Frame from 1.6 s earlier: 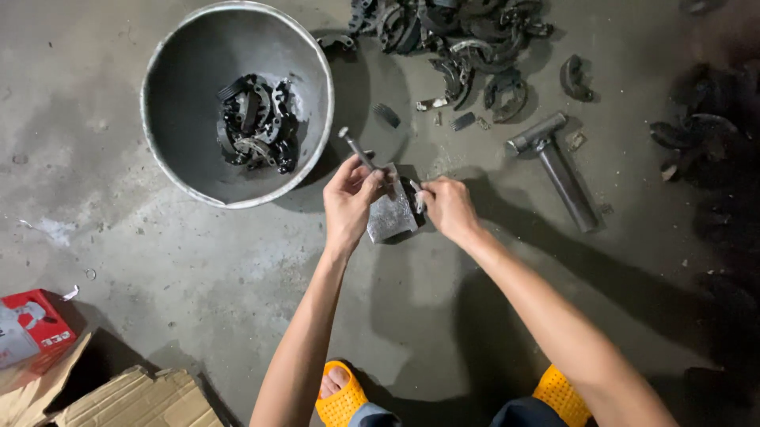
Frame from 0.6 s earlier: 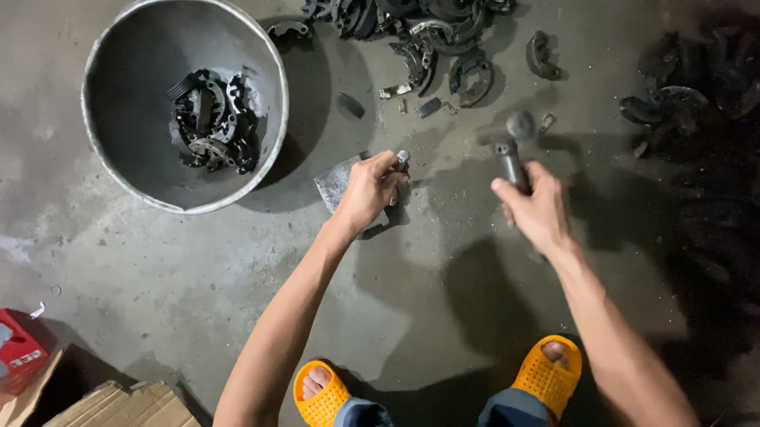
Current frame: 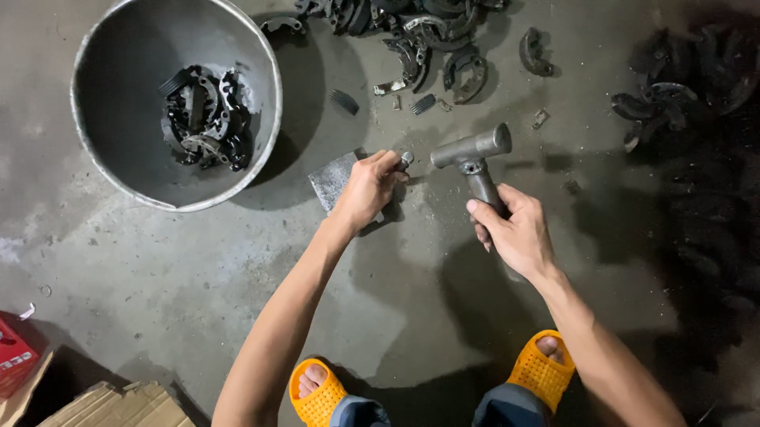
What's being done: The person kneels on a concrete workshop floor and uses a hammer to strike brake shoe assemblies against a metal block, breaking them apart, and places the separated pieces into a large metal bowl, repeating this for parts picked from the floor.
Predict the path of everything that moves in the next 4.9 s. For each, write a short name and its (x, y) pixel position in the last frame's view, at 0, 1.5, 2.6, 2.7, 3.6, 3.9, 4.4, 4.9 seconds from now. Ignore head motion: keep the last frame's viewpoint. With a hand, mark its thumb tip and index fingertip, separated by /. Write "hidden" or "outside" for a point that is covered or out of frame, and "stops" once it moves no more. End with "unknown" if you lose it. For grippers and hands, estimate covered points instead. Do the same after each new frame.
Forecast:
T-shaped metal hammer: (481, 180) (492, 194) (464, 203) (465, 204) (466, 201) (478, 189) (486, 179) (464, 195)
left hand: (402, 177)/(399, 174) (402, 185)/(406, 182) (397, 173)/(397, 175) (397, 173)/(398, 176) (399, 179)/(401, 179) (403, 179)/(405, 179) (387, 172)/(392, 169) (396, 186)/(401, 184)
right hand: (468, 200)/(475, 217) (477, 218)/(489, 183) (465, 232)/(469, 191) (463, 231)/(470, 191) (466, 230)/(471, 189) (471, 215)/(478, 175) (483, 203)/(489, 163) (466, 220)/(470, 181)

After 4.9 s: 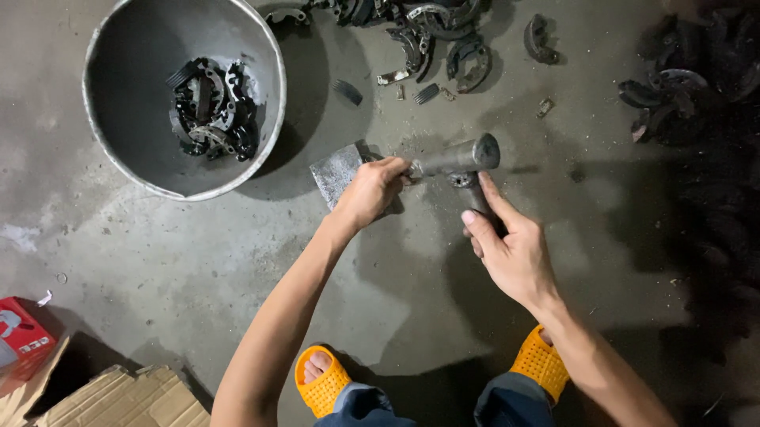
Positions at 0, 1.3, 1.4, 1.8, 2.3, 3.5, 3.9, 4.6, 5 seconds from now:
T-shaped metal hammer: (470, 190) (464, 199) (472, 201) (471, 183) (500, 182) (511, 182) (495, 195) (469, 145) (458, 138)
slim steel chisel: (405, 177) (392, 185) (392, 185) (352, 158) (295, 189) (392, 158) (394, 158) (398, 163) (383, 165)
left hand: (402, 180)/(407, 178) (392, 189)/(400, 185) (390, 188)/(397, 182) (372, 165)/(370, 157) (306, 195)/(299, 200) (393, 162)/(400, 160) (394, 162)/(398, 162) (394, 172)/(392, 171) (381, 167)/(386, 165)
right hand: (472, 216)/(477, 175) (466, 222)/(464, 190) (469, 227)/(472, 191) (469, 202)/(475, 172) (385, 170)/(392, 160) (494, 190)/(499, 187) (481, 207)/(484, 197) (455, 166)/(462, 140) (450, 155)/(450, 121)

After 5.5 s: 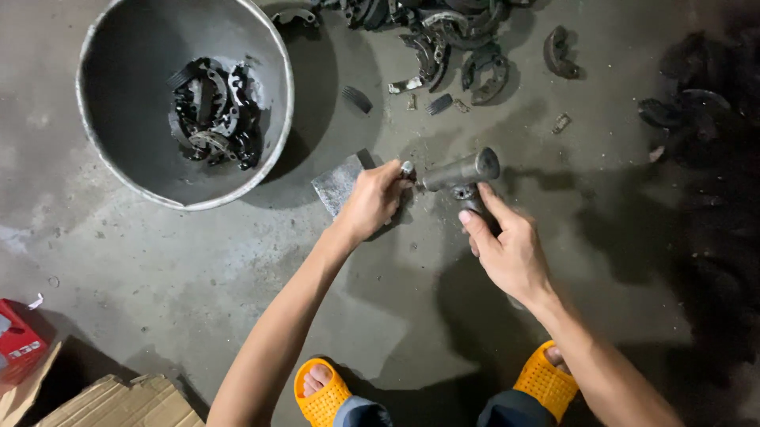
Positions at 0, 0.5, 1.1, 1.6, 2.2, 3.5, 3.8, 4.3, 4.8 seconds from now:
T-shaped metal hammer: (471, 200) (486, 199) (472, 195) (488, 179) (488, 173) (493, 159) (497, 176) (476, 183) (443, 136)
slim steel chisel: (401, 178) (409, 175) (414, 186) (349, 163) (334, 192) (385, 156) (392, 158) stops
curved grey brake shoe: (386, 198) (386, 198) (386, 198) (386, 198) (378, 218) (387, 198) stops
left hand: (405, 180)/(403, 185) (406, 186)/(408, 183) (414, 201)/(417, 189) (354, 169)/(354, 168) (339, 198)/(338, 194) (397, 165)/(394, 153) (392, 165)/(398, 162) (396, 165)/(400, 163) (389, 162)/(393, 167)
right hand: (468, 214)/(473, 185) (483, 216)/(490, 181) (467, 210)/(474, 184) (483, 192)/(489, 158) (405, 215)/(391, 190) (495, 186)/(505, 166) (487, 196)/(494, 187) (470, 206)/(468, 191) (438, 156)/(438, 136)

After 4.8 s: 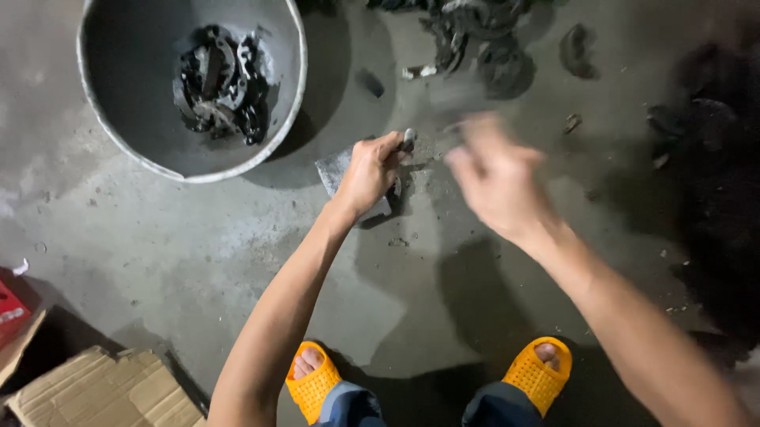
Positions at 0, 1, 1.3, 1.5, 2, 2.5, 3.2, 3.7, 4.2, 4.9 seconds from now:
T-shaped metal hammer: (465, 125) (517, 155) (522, 155) (528, 150) (526, 141) (527, 141) (527, 143) (530, 141) (541, 130) (388, 226)
slim steel chisel: (404, 147) (473, 189) stops
curved grey brake shoe: (395, 187) (412, 214) (401, 211) (282, 165) hidden hidden hidden hidden hidden hidden
brake shoe with holed web: (314, 2) (314, 2) (314, 2) (314, 2) (314, 2) (314, 2) (314, 2) (348, 11) (366, 207) (350, 201)
left hand: (401, 152)/(405, 156) (404, 200)/(406, 195) (399, 213)/(405, 190) (292, 171)/(275, 155) (437, 74)/(424, 74) (445, 80)/(441, 80) (349, 36)/(349, 14) (353, 14)/(354, 13) (356, 209)/(352, 185) (371, 224)/(359, 214)
right hand: (455, 146)/(457, 126) (511, 177)/(526, 155) (512, 179)/(531, 159) (525, 170)/(541, 157) (528, 166)/(537, 152) (528, 166)/(537, 151) (532, 170)/(542, 156) (534, 168)/(545, 155) (540, 160)/(547, 152) (382, 235)/(381, 206)

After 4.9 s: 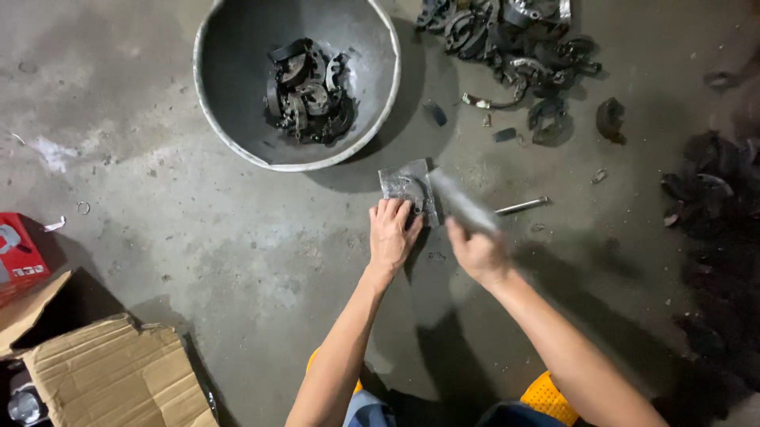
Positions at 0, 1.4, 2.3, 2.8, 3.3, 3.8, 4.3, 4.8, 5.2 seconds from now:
T-shaped metal hammer: (467, 211) (503, 182) (568, 193) (566, 199) (575, 209) (577, 226) (583, 226) (589, 228) (583, 229)
rusty brown brake shoe: (555, 127) (555, 127) (555, 127) (528, 156) (486, 170) (622, 151) stops
silver and black brake shoe: hidden hidden hidden (539, 106) (539, 106) (531, 107) (515, 135) (472, 180) (315, 51)
left hand: (422, 219)/(413, 207) (427, 226)/(419, 214) (511, 153)/(511, 134) (524, 159)/(516, 169) (491, 178)/(481, 179) (521, 131)/(505, 122) (504, 155)/(502, 172) (473, 206)/(479, 212) (310, 81)/(333, 109)
right hand: (450, 223)/(453, 196) (486, 189)/(496, 188) (553, 208)/(560, 220) (548, 212)/(555, 224) (561, 222)/(568, 232) (562, 235)/(576, 239) (569, 237)/(584, 242) (571, 242)/(584, 245) (568, 242)/(578, 248)

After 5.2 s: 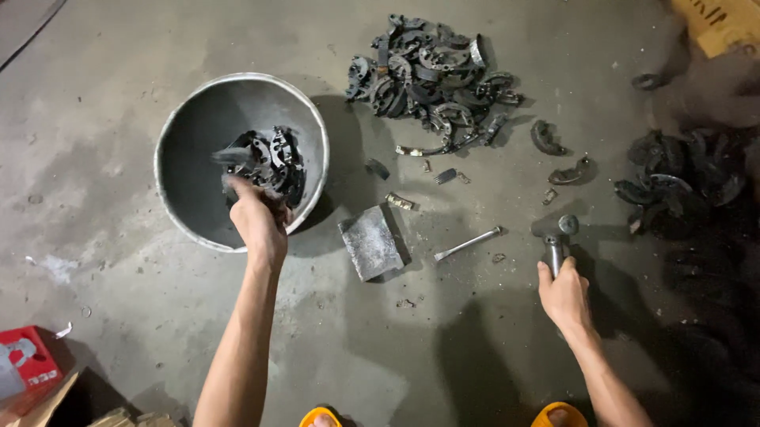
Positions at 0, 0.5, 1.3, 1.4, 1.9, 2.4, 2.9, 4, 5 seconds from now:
T-shaped metal hammer: (556, 250) (513, 196) (520, 200) (521, 200) (512, 195) (513, 191) (517, 193) (516, 195) (527, 191)
black curved brake shoe: hidden (411, 130) (401, 187) (367, 180) (264, 122) stops
dark ribbed brake shoe: hidden hidden hidden hidden (389, 106) (387, 128) (246, 137) (246, 137) hidden
worn grey brake shoe: hidden hidden (454, 112) (454, 112) (454, 112) (454, 112) (454, 112) (454, 112) (419, 203)
left hand: (243, 178)/(268, 196) (416, 134)/(406, 138) (394, 206)/(398, 193) (363, 197)/(365, 181) (396, 138)/(400, 117) (379, 166)/(385, 126) (360, 174)/(354, 147) (329, 156)/(318, 155) (408, 219)/(416, 218)
right hand: (541, 267)/(557, 270) (500, 213)/(515, 224) (510, 216)/(525, 221) (508, 218)/(523, 222) (505, 215)/(520, 219) (502, 211)/(517, 217) (507, 212)/(522, 217) (505, 215)/(520, 218) (512, 216)/(525, 219)

